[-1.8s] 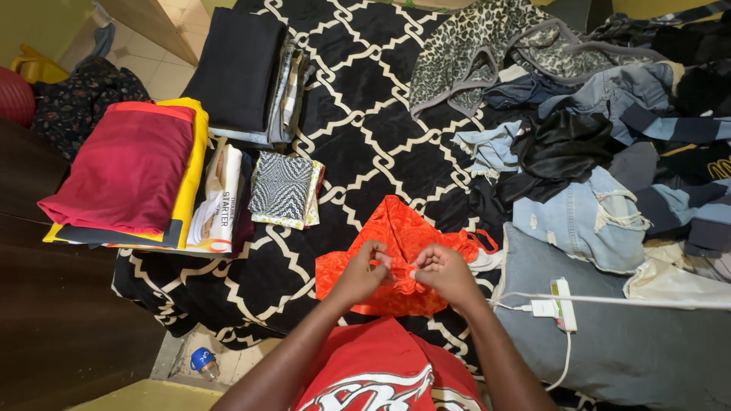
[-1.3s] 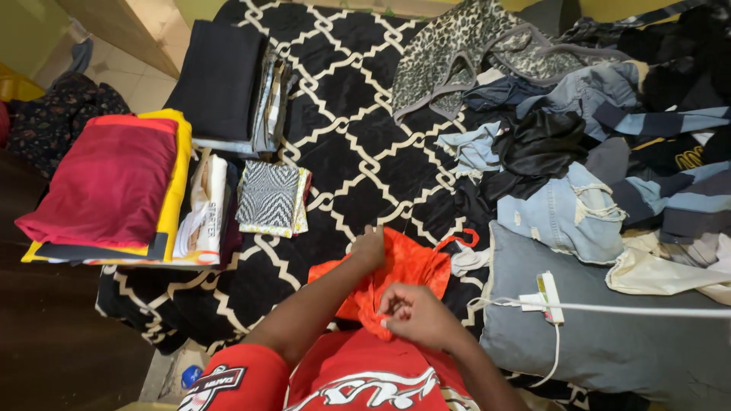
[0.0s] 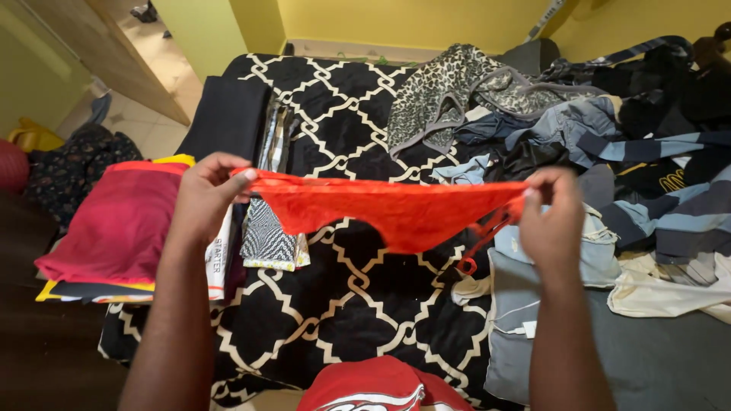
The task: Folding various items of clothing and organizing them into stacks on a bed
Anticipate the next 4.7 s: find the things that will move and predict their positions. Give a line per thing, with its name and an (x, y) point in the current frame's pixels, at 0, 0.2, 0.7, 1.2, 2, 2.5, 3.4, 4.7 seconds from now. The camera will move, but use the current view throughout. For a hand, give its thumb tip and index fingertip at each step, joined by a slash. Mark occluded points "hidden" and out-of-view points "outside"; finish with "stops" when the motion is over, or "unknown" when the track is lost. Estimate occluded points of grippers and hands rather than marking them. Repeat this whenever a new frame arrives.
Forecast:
orange patterned top with straps: (394, 211) (399, 196) (397, 224) (389, 221) (415, 238) (402, 243) (396, 223) (377, 279)
left hand: (253, 174)/(248, 163) (269, 180)/(270, 175) (272, 166)/(272, 174) (247, 161)/(241, 174) (279, 232)/(282, 244) (272, 209)/(257, 218) (284, 185)/(287, 182) (386, 258)/(392, 250)
right hand: (533, 194)/(534, 187) (567, 158)/(557, 140) (546, 185)/(523, 187) (541, 194)/(526, 192) (565, 175)/(551, 174) (559, 187)/(558, 183) (535, 182)/(544, 175) (389, 267)/(395, 253)

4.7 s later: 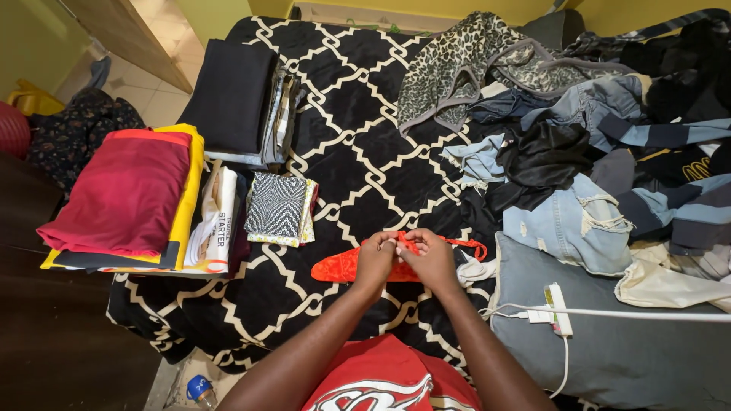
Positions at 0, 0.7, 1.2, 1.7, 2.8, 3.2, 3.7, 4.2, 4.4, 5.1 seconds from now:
orange patterned top with straps: (383, 263) (401, 264) (403, 267) (401, 269) (399, 271) (411, 227) (427, 213) (406, 243) (404, 216) (380, 230)
left hand: (393, 242)/(400, 234) (382, 260)/(375, 240) (387, 251)/(389, 245) (375, 248)/(373, 246) (357, 239)/(364, 240) (362, 190)/(364, 185) (364, 208)/(367, 199) (360, 181)/(364, 177) (365, 159)/(369, 156) (336, 278)/(338, 274)
right hand: (396, 251)/(402, 237) (430, 248)/(428, 235) (438, 254)/(434, 241) (446, 253)/(444, 243) (448, 260)/(443, 251) (482, 202)/(481, 195) (486, 196)/(479, 188) (464, 196)/(457, 186) (462, 171)/(458, 161) (406, 293)/(399, 289)

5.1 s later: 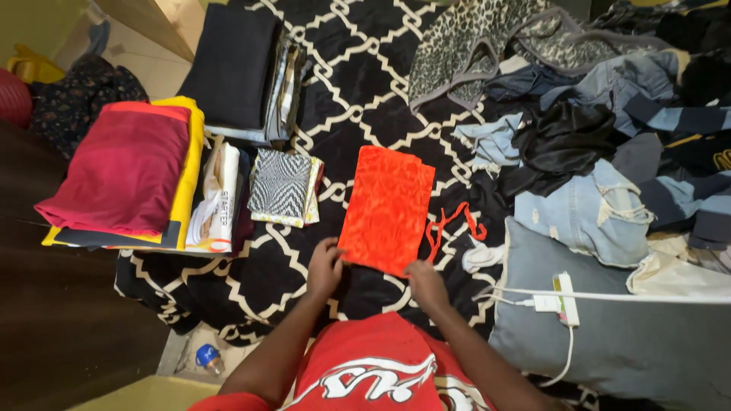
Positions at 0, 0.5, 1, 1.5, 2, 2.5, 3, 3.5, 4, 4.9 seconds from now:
orange patterned top with straps: (387, 211) (385, 226) (384, 223) (385, 224) (381, 225) (383, 224) (382, 223) (378, 222) (378, 225) (387, 227)
left hand: (340, 259)/(342, 255) (327, 279)/(332, 282) (401, 298)/(407, 279) (402, 307)/(405, 288) (397, 295)/(402, 283) (395, 291)/(401, 284) (391, 290)/(398, 285) (394, 295)/(399, 290) (393, 290)/(398, 288) (350, 268)/(348, 266)
right hand: (411, 275)/(404, 271) (422, 264)/(442, 262) (429, 257)/(431, 250) (436, 191)/(436, 191) (385, 203)/(389, 197) (404, 252)/(405, 246) (383, 235)/(383, 226) (390, 224)/(401, 211) (378, 204)/(382, 177) (409, 276)/(412, 276)

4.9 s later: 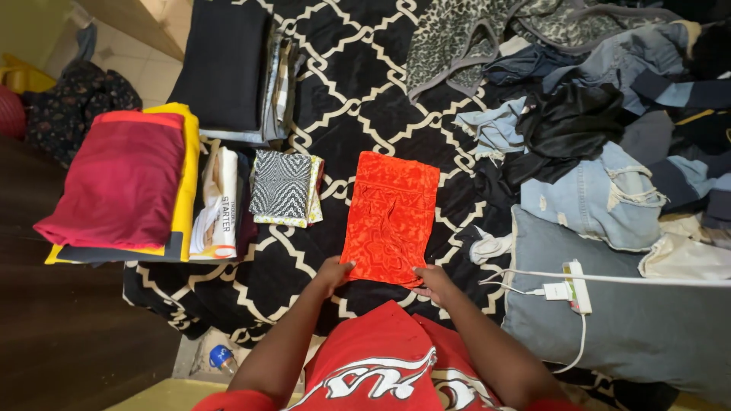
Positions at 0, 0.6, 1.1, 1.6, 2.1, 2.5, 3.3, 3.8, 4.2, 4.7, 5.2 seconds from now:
orange patterned top with straps: (391, 219) (392, 244) (397, 216) (395, 215) (395, 225) (389, 260) (416, 255) (416, 255) (411, 262) (347, 243) (61, 151)
left hand: (355, 263)/(353, 261) (350, 287)/(343, 278) (360, 194)/(349, 188) (361, 232)/(350, 227) (365, 236)/(362, 234) (360, 271)/(355, 265) (439, 274)/(417, 238) (415, 268)/(394, 258) (405, 269)/(409, 259) (340, 262)/(344, 222) (91, 175)/(48, 164)
right hand: (415, 267)/(418, 268) (426, 292)/(433, 290) (450, 196)/(447, 203) (428, 231)/(445, 233) (426, 246)/(432, 245) (424, 285)/(430, 276) (422, 291)/(422, 288) (443, 282)/(439, 268) (435, 285)/(430, 285) stops

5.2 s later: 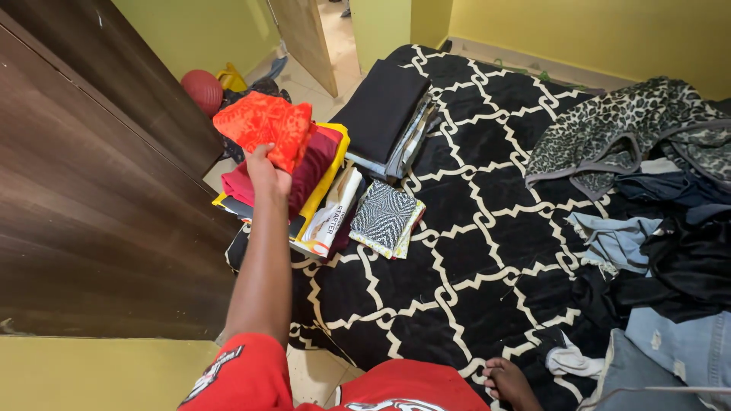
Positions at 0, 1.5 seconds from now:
orange patterned top with straps: (265, 127) (272, 159)
left hand: (274, 147)/(252, 132) (250, 155)/(254, 145)

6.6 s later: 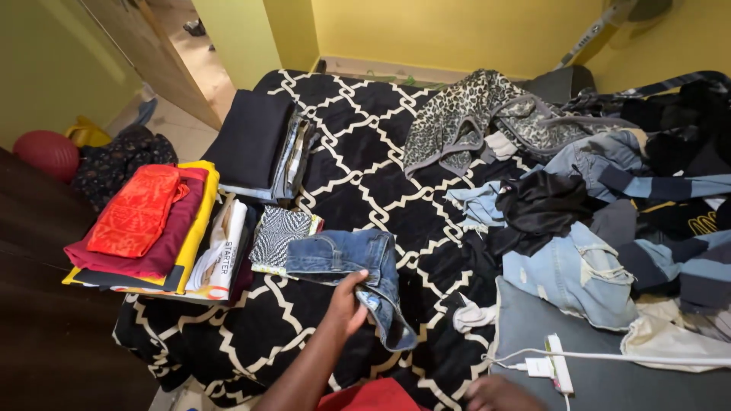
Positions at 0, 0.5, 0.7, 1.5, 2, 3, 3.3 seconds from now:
dark blue denim shorts: (360, 272) (387, 303) (384, 344) (391, 332) (394, 292) (378, 304) (379, 306)
left hand: (365, 275)/(370, 273) (384, 311)/(396, 302) (393, 336)/(393, 333) (325, 336)/(335, 317) (312, 278)/(298, 272) (305, 317)/(287, 309) (307, 320)/(295, 303)
right hand: (477, 382)/(468, 392) (423, 299)/(424, 299) (404, 270)/(413, 242) (438, 301)/(437, 287) (493, 274)/(494, 264) (446, 345)/(460, 335) (409, 333)/(408, 330)

